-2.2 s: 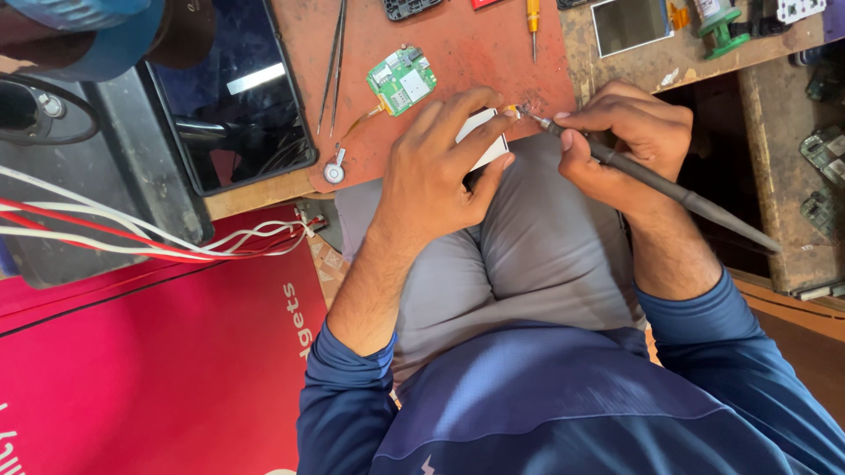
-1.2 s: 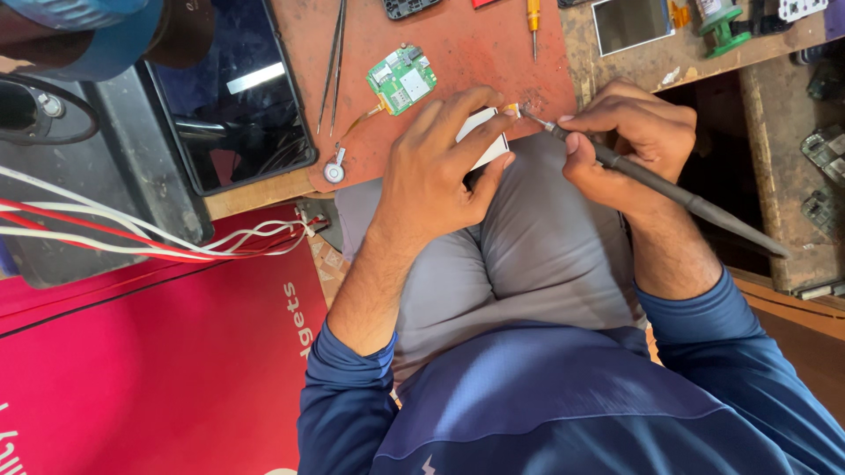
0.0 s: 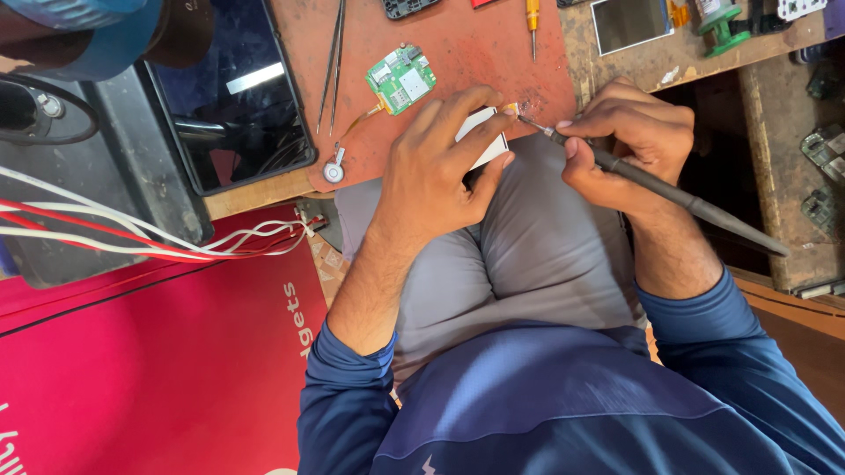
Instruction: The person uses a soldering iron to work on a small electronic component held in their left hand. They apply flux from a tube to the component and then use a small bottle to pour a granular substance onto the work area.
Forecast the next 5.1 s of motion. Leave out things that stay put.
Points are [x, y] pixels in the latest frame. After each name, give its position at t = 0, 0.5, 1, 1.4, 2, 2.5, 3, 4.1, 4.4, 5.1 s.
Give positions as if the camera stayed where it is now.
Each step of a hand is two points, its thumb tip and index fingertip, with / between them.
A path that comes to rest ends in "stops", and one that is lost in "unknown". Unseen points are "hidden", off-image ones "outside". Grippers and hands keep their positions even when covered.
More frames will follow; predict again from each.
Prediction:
soldering iron: [656, 185] [656, 185] [656, 185] [655, 183] [653, 181] [653, 184] [656, 185] [658, 171] [662, 179] [630, 191]
small white-backed LCD screen with orange flex cable: [483, 139] [483, 138] [482, 138] [482, 139] [483, 138] [481, 138] [482, 138] [515, 165] [513, 166] [501, 174]
left hand: [506, 157]/[507, 116] [505, 158]/[508, 115] [505, 159]/[509, 115] [505, 159]/[509, 117] [504, 157]/[507, 115] [504, 158]/[507, 117] [504, 158]/[508, 116] [539, 176]/[527, 130] [544, 178]/[532, 114] [537, 162]/[531, 133]
right hand: [567, 141]/[571, 127] [569, 140]/[575, 128] [572, 136]/[576, 125] [575, 124]/[581, 120] [570, 136]/[572, 125] [569, 138]/[572, 127] [571, 138]/[575, 128] [564, 151]/[607, 117] [572, 147]/[609, 116] [552, 155]/[578, 135]

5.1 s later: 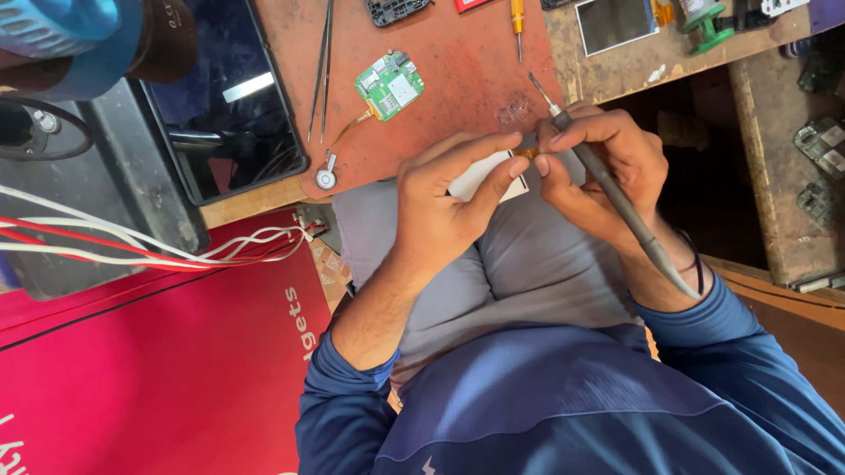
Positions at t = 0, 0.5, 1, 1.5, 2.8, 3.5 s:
soldering iron: [614, 191] [624, 186] [638, 199] [647, 197] [654, 204] [647, 212]
small white-backed LCD screen with orange flex cable: [486, 178] [481, 187] [486, 202] [490, 202] [498, 215] [499, 206]
left hand: [520, 165]/[513, 137] [515, 170]/[512, 156] [525, 185]/[520, 170] [526, 193]/[514, 152] [525, 202]/[518, 171] [539, 202]/[529, 169]
right hand: [537, 157]/[561, 137] [540, 173]/[566, 132] [549, 188]/[577, 156] [562, 173]/[584, 154] [566, 186]/[589, 163] [565, 199]/[605, 161]

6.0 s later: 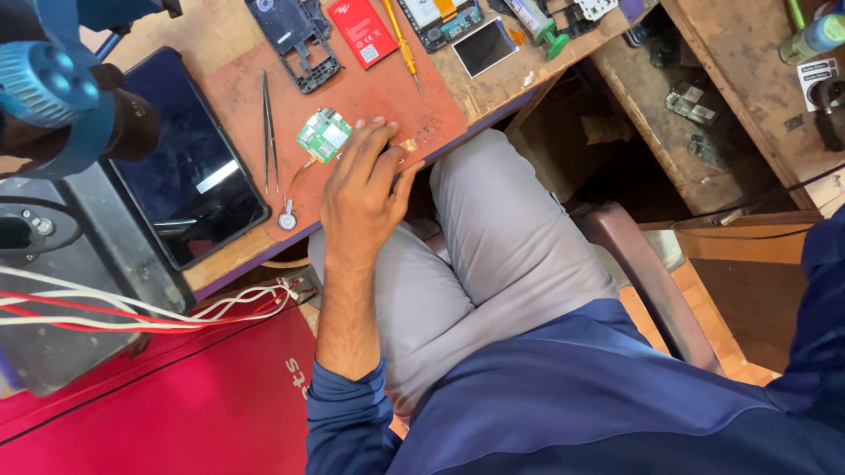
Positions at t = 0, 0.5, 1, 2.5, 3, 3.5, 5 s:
small white-backed LCD screen with orange flex cable: [380, 153] [377, 157] [382, 159] [370, 147] [370, 148] [369, 149] [349, 159]
left hand: [419, 164]/[400, 152] [414, 167]/[396, 152] [416, 167]/[400, 154] [396, 149]/[383, 135] [394, 151]/[382, 138] [400, 155]/[381, 137] [372, 167]/[371, 151]

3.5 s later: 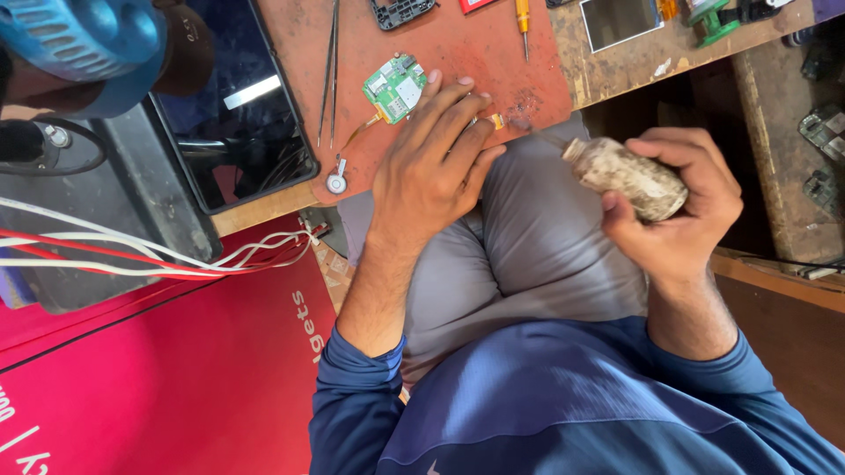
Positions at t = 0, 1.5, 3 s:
small white-backed LCD screen with orange flex cable: [466, 135] [441, 143] [437, 144]
small grimy bottle with brush nozzle: [627, 178] [608, 176] hidden
left hand: [502, 149]/[487, 124] [467, 159]/[471, 140] [473, 165]/[465, 140]
right hand: [608, 186]/[639, 146] [588, 188]/[624, 145] unknown

